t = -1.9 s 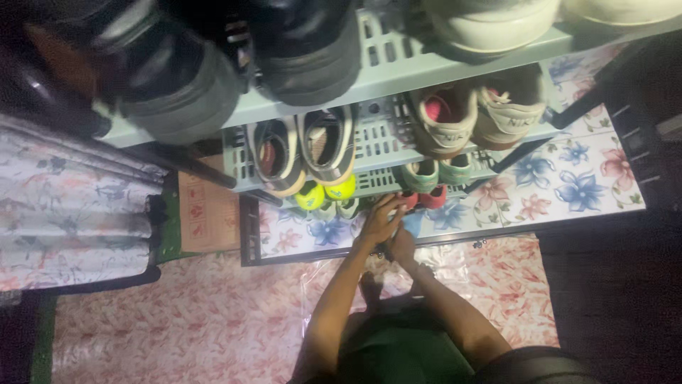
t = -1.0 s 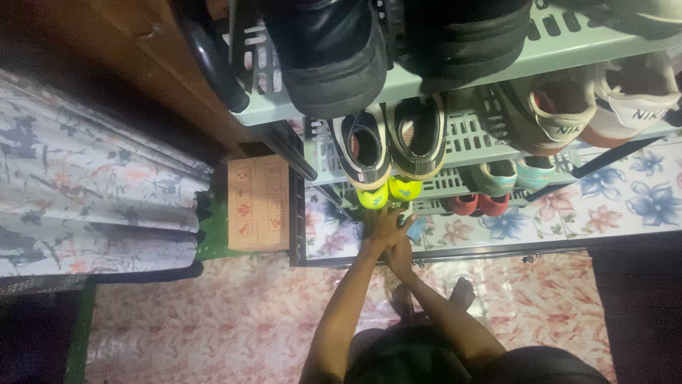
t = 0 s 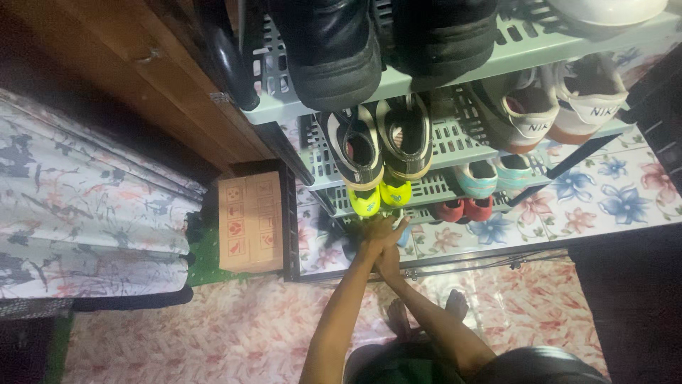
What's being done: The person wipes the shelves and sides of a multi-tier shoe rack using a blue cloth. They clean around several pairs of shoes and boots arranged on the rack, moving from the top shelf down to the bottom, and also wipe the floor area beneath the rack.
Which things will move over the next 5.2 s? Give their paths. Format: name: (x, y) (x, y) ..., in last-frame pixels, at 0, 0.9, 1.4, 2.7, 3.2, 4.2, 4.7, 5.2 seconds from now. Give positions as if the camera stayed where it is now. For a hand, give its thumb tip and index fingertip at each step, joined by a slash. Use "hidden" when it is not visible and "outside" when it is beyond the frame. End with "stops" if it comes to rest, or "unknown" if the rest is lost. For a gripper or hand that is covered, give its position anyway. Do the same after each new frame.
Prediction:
light blue cloth: (404, 234) (327, 208) (299, 151) (572, 97) outside outside outside outside
left hand: (406, 222)/(395, 222) (323, 208)/(280, 173) (296, 148)/(236, 122) (433, 156)/(437, 145) (672, 142)/outside outside outside (670, 193)/outside
right hand: (365, 244)/(372, 228) (324, 256)/(300, 235) (306, 192)/(272, 164) (550, 164)/(535, 134) (676, 145)/outside outside (668, 148)/outside (612, 185)/(645, 162)

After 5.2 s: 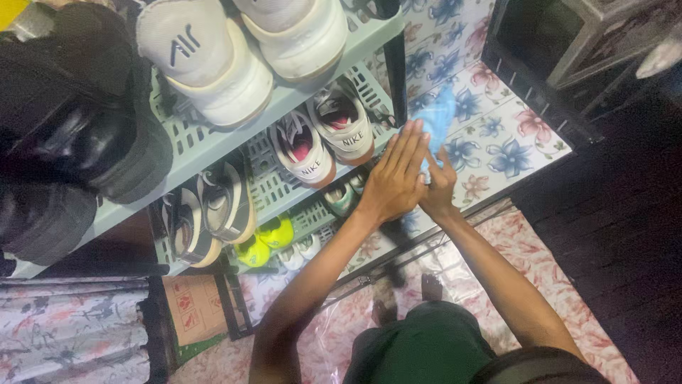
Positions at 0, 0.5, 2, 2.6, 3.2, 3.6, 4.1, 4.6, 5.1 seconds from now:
light blue cloth: (435, 121) (437, 36) (426, 176) (426, 186) (422, 188) (435, 148) outside (415, 103) (409, 155)
left hand: (423, 174)/(425, 130) (417, 92)/(416, 29) (423, 208)/(417, 183) (419, 212)/(415, 190) (420, 209)/(409, 189) (439, 189)/(418, 158) (446, 84)/(420, 14) (431, 162)/(414, 126) (429, 195)/(412, 165)
right hand: (412, 169)/(424, 142) (408, 81)/(424, 41) (420, 210)/(420, 190) (417, 216)/(418, 187) (416, 211)/(413, 189) (443, 187)/(432, 149) (426, 73)/(439, 3) (417, 159)/(425, 119) (422, 193)/(420, 162)

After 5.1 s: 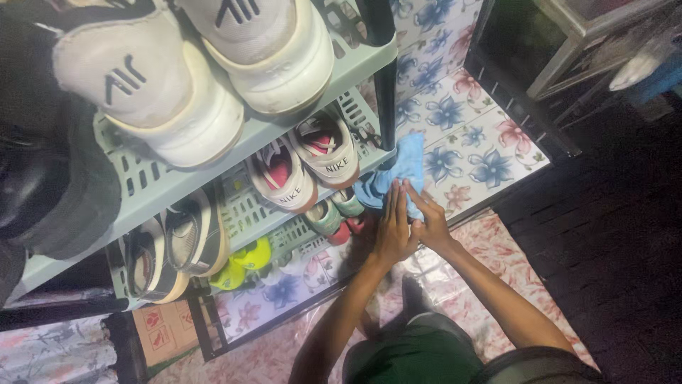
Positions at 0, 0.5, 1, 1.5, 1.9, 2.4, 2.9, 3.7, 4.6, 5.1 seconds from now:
light blue cloth: (396, 175) (399, 193) (399, 208) (398, 221) (456, 125) (427, 39) (410, 145) (399, 201) (379, 269) outside
left hand: (417, 220)/(400, 187) (415, 229)/(404, 200) (412, 232)/(398, 209) (419, 227)/(403, 207) (481, 217)/(438, 149) (473, 162)/(445, 79) (441, 211)/(418, 164) (420, 233)/(405, 203) (394, 292)/(375, 271) outside
right hand: (409, 215)/(408, 182) (411, 228)/(409, 198) (403, 230)/(400, 201) (399, 235)/(399, 211) (477, 200)/(461, 143) (441, 139)/(455, 69) (420, 197)/(428, 157) (411, 229)/(410, 203) (387, 287)/(376, 263) outside

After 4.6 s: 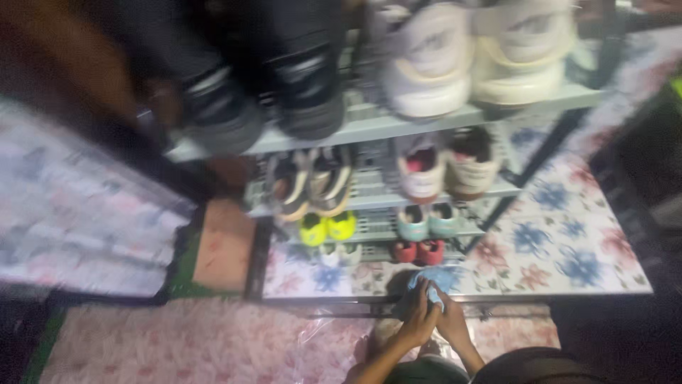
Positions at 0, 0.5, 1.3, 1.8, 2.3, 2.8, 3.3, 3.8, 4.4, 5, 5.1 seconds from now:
light blue cloth: (435, 283) (268, 271) (89, 141) (202, 209) (257, 237) (286, 250) (290, 253) (270, 264) (55, 128) (169, 185) (183, 191)
left hand: (441, 309)/(433, 281) (294, 324)/(268, 274) (124, 215)/(73, 156) (200, 260)/(188, 214) (256, 265)/(246, 235) (295, 269)/(282, 250) (299, 266)/(289, 248) (280, 276)/(265, 264) (83, 211)/(19, 140) (183, 236)/(166, 186) (196, 238)/(178, 192)
right hand: (433, 303)/(432, 277) (298, 312)/(281, 267) (163, 203)/(93, 168) (235, 249)/(207, 220) (277, 265)/(263, 238) (293, 275)/(283, 246) (287, 275)/(282, 247) (274, 288)/(252, 270) (150, 206)/(91, 153) (200, 234)/(197, 192) (211, 238)/(208, 197)

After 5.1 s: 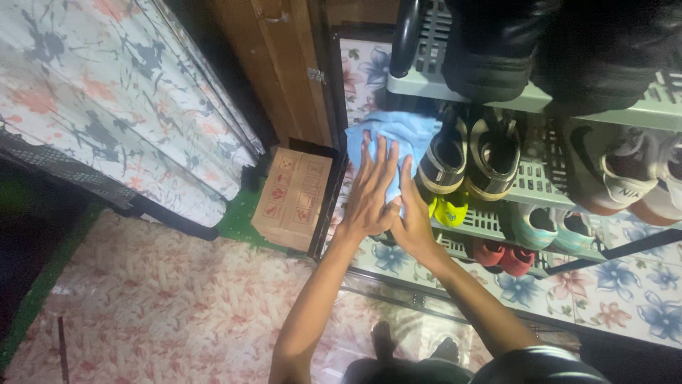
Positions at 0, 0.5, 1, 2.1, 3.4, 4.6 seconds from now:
light blue cloth: (391, 145) (388, 185) (386, 214) (386, 241) (433, 44) (380, 196)
left hand: (400, 197)/(391, 144) (395, 226)/(387, 185) (395, 240)/(386, 214) (399, 262)/(399, 254) (422, 144)/(414, 60) (386, 233)/(387, 196)
right hand: (390, 201)/(410, 158) (394, 230)/(397, 194) (393, 248)/(392, 219) (384, 271)/(386, 244) (403, 154)/(424, 88) (384, 242)/(395, 207)

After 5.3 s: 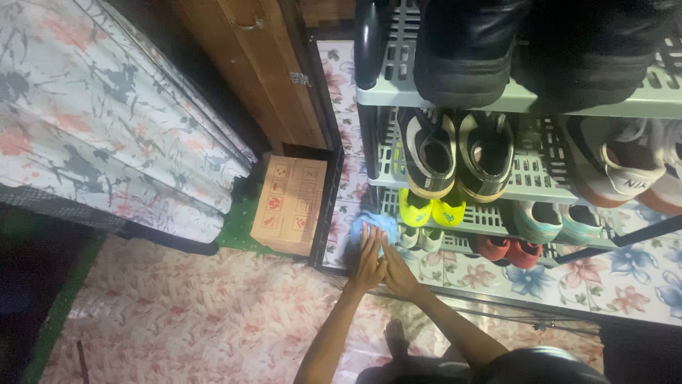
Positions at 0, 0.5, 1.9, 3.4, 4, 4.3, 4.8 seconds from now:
light blue cloth: (374, 230) (387, 241) (427, 214) (639, 252) outside outside (630, 274)
left hand: (382, 257)/(380, 230) (394, 260)/(389, 240) (474, 232)/(430, 199) outside/(675, 239) outside outside (646, 315)/(665, 272)
right hand: (379, 267)/(387, 236) (384, 274)/(379, 249) (453, 250)/(445, 210) (678, 298)/(665, 258) outside outside (627, 311)/(651, 290)

